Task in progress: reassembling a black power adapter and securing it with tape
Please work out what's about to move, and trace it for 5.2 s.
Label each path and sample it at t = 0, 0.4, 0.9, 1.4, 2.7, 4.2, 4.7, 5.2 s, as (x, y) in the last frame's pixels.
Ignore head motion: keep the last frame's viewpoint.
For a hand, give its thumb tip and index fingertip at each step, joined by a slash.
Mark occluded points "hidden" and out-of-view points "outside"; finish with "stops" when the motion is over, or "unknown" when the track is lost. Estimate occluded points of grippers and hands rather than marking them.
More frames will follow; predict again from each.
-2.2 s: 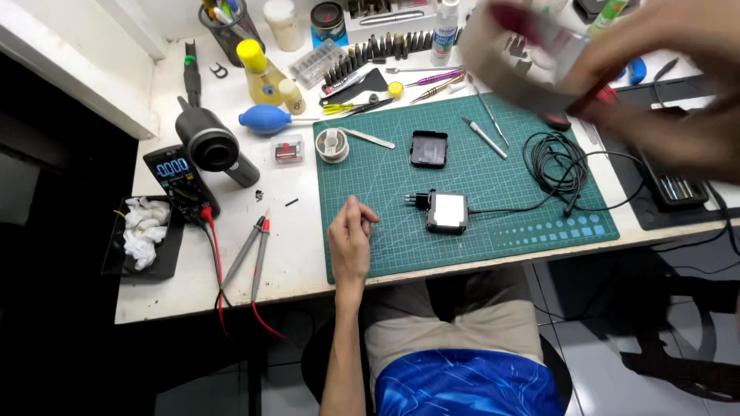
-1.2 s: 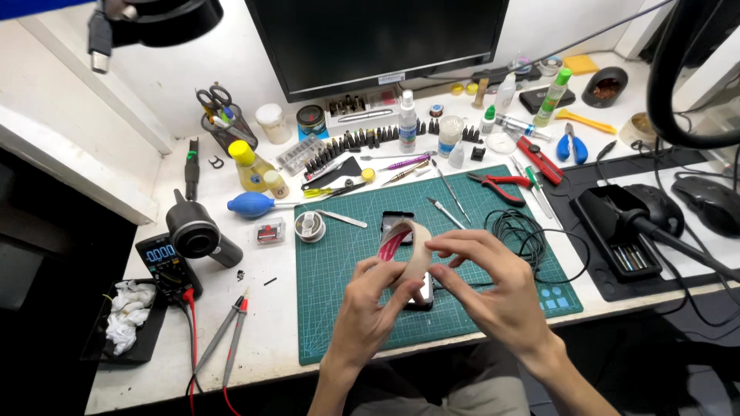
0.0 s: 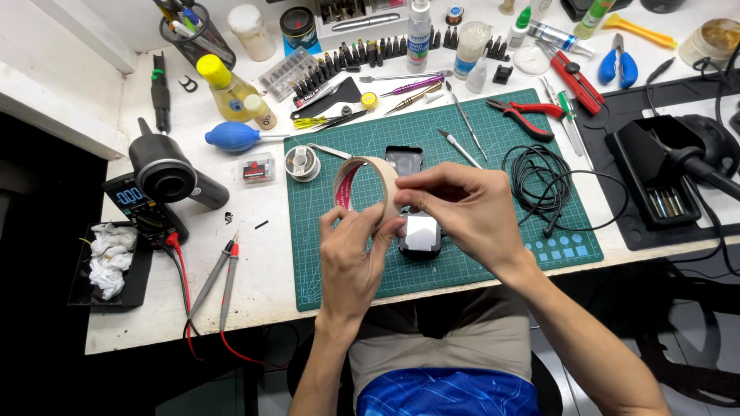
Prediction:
roll of beige masking tape: (367, 194) (373, 194) (370, 198) (367, 203) (323, 243) stops
black power adapter body with cable: (420, 233) (420, 233) (420, 233) (420, 233) (422, 233) (421, 236) (421, 239) (437, 224)
left hand: (402, 220)/(397, 221) (408, 220)/(401, 217) (406, 219)/(401, 220) (397, 220)/(395, 215) (424, 243)/(401, 199) (424, 254)/(401, 219) (424, 263)/(405, 222) (424, 244)/(384, 165)
right hand: (398, 195)/(399, 183) (414, 178)/(408, 189) (392, 195)/(393, 176) (391, 163)/(388, 170) (448, 238)/(451, 209) (427, 258)/(438, 221) (425, 247)/(432, 233) (444, 228)/(443, 222)

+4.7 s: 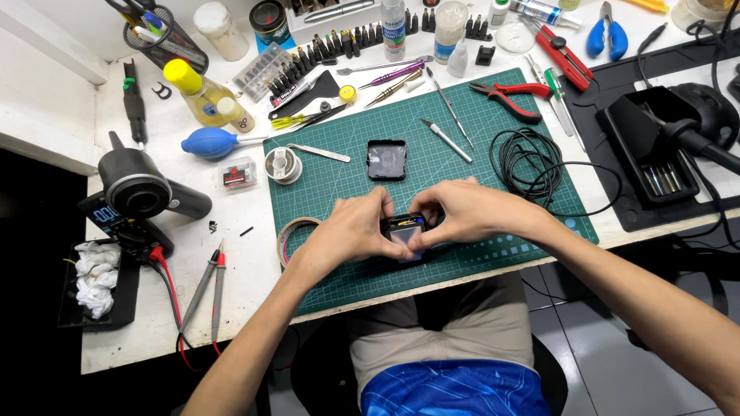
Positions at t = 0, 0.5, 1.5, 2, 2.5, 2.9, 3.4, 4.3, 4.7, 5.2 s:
black power adapter body with cable: (406, 236) (419, 221) (406, 214) (412, 218) (414, 226) (412, 240) (413, 241) (414, 230) stops
left hand: (409, 261)/(389, 219) (404, 244)/(359, 163) (411, 213)/(404, 202) (417, 221)/(404, 207) (422, 236)/(405, 213) (415, 254)/(401, 231) (417, 257)/(403, 235) (419, 233)/(412, 224) stops
right hand: (409, 246)/(417, 229) (425, 225)/(424, 218) (445, 193)/(431, 169) (452, 213)/(448, 206) (457, 219)/(456, 215) (453, 228)/(464, 228) (453, 227)/(464, 226) (446, 225)/(453, 220) (445, 225)/(448, 217) (447, 224)/(446, 218)

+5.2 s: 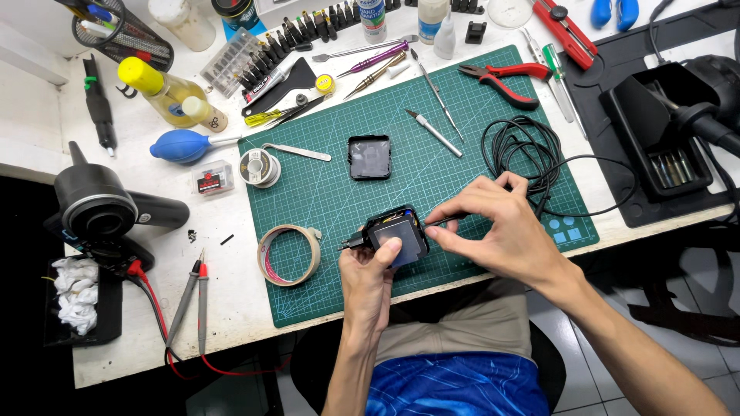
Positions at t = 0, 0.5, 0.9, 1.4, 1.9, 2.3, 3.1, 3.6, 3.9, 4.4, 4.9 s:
black power adapter body with cable: (397, 237) (400, 236) (397, 236) (389, 240) (379, 239) (376, 240) (378, 232) stops
black square adapter cover: (370, 157) (370, 157) (370, 157) (370, 157) (370, 157) (369, 159) (478, 186) (466, 197) (464, 200) (469, 197) (438, 171)
left hand: (401, 239)/(394, 227) (411, 235)/(397, 229) (409, 237)/(395, 227) (398, 238)/(392, 223) (377, 240)/(373, 225) (371, 243)/(373, 220) (356, 238)/(370, 235) (339, 232)/(374, 218) stops
right hand: (428, 235)/(428, 228) (434, 230)/(433, 224) (432, 234)/(429, 225) (435, 230)/(429, 204) (374, 197)/(369, 130) (364, 190)/(357, 134) (504, 153)/(452, 174) (484, 179)/(437, 168) (482, 186)/(435, 177) (490, 186)/(446, 180) (443, 184)/(426, 145)

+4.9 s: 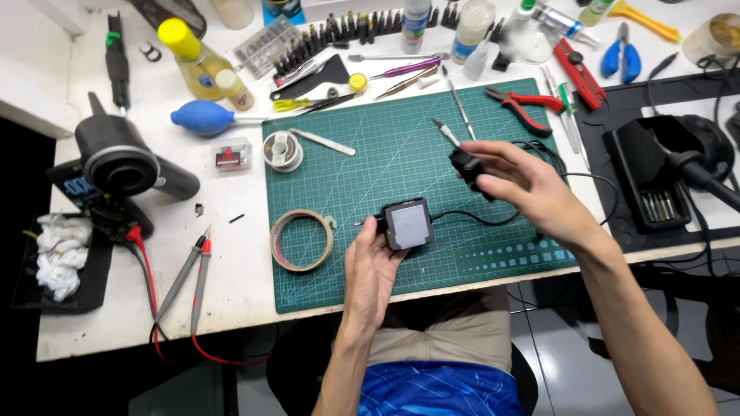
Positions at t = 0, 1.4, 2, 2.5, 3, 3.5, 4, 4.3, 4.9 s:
black square adapter cover: (472, 172) (427, 167) (427, 167) (427, 168) (434, 191) (436, 161) stops
left hand: (371, 219)/(402, 210) (361, 223)/(386, 215) (364, 226)/(394, 210) (366, 224)/(396, 207) (367, 225)/(396, 215) (370, 227)/(393, 215) (369, 225)/(384, 224) (370, 224)/(391, 214) (372, 222)/(391, 203)
right hand: (479, 183)/(463, 148) (599, 249)/(586, 262) (440, 237)/(433, 237) (431, 194)/(427, 144) (437, 226)/(430, 164) (553, 177)/(541, 179) (714, 257)/(684, 263) (662, 237)/(640, 245) (437, 187)/(433, 135)

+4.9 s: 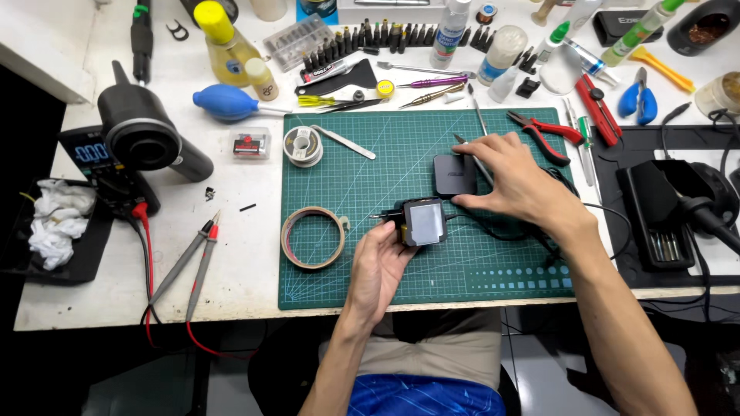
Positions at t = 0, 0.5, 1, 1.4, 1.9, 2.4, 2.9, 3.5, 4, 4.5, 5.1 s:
black power adapter body with cable: (422, 222) (418, 219) (407, 219) (418, 217) (418, 214) (434, 220) (429, 228) (430, 225) (443, 218) (426, 216) (424, 217)
black square adapter cover: (454, 174) (442, 213) (427, 216) (459, 203) (573, 248) (575, 247) (589, 245) (575, 230) (495, 230) (454, 218) (449, 217)
left hand: (390, 225)/(410, 209) (392, 226)/(410, 208) (390, 223)/(409, 207) (386, 222)/(408, 207) (380, 216)/(400, 216) (393, 220)/(411, 224) (431, 236)/(424, 218) (432, 230)/(428, 217) (431, 226)/(437, 211) (410, 223)/(434, 212) (415, 224)/(435, 213)
right hand: (459, 198)/(461, 148) (441, 245)/(435, 181) (428, 247)/(417, 189) (454, 237)/(460, 170) (552, 270)/(584, 229) (563, 271)/(587, 226) (602, 272)/(569, 218) (613, 241)/(543, 212) (492, 254)/(508, 195) (453, 244)/(455, 184) (448, 242)/(449, 185)

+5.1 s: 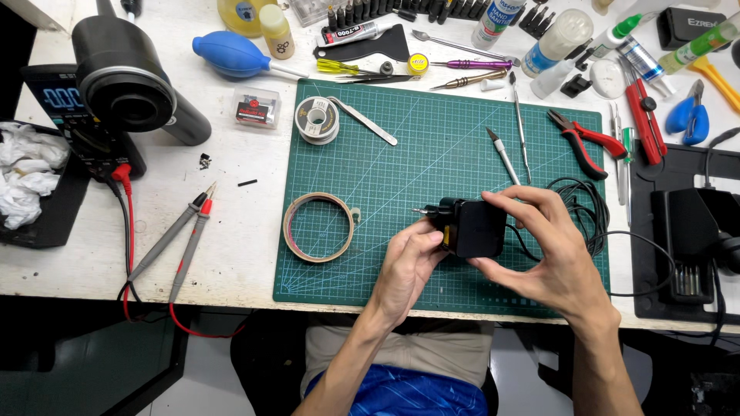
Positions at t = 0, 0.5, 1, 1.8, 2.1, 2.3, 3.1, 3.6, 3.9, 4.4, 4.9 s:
black power adapter body with cable: (451, 225) (457, 224) (464, 226) (483, 234) (483, 234) (481, 231) (468, 241) stops
black square adapter cover: (479, 229) (477, 231) (480, 235) (495, 243) (493, 243) (490, 240) (470, 251) (462, 246) (460, 244) (457, 247) (449, 245)
left hand: (441, 234)/(463, 223) (470, 244)/(467, 218) (474, 246)/(467, 216) (481, 254)/(464, 217) (477, 246)/(465, 216) (485, 253)/(460, 206) (474, 255)/(457, 219) (461, 253)/(458, 226) (459, 247)/(458, 226) (462, 246)/(460, 230) (464, 242)/(459, 225)
right hand: (475, 258)/(488, 197) (473, 257)/(484, 199) (473, 257)/(490, 207) (484, 264)/(503, 218) (484, 262)/(499, 216) (482, 262)/(497, 215) (481, 269)/(486, 256) (480, 271)/(496, 260) (479, 270)/(499, 258) (477, 273)/(492, 262) (507, 249)/(506, 239)

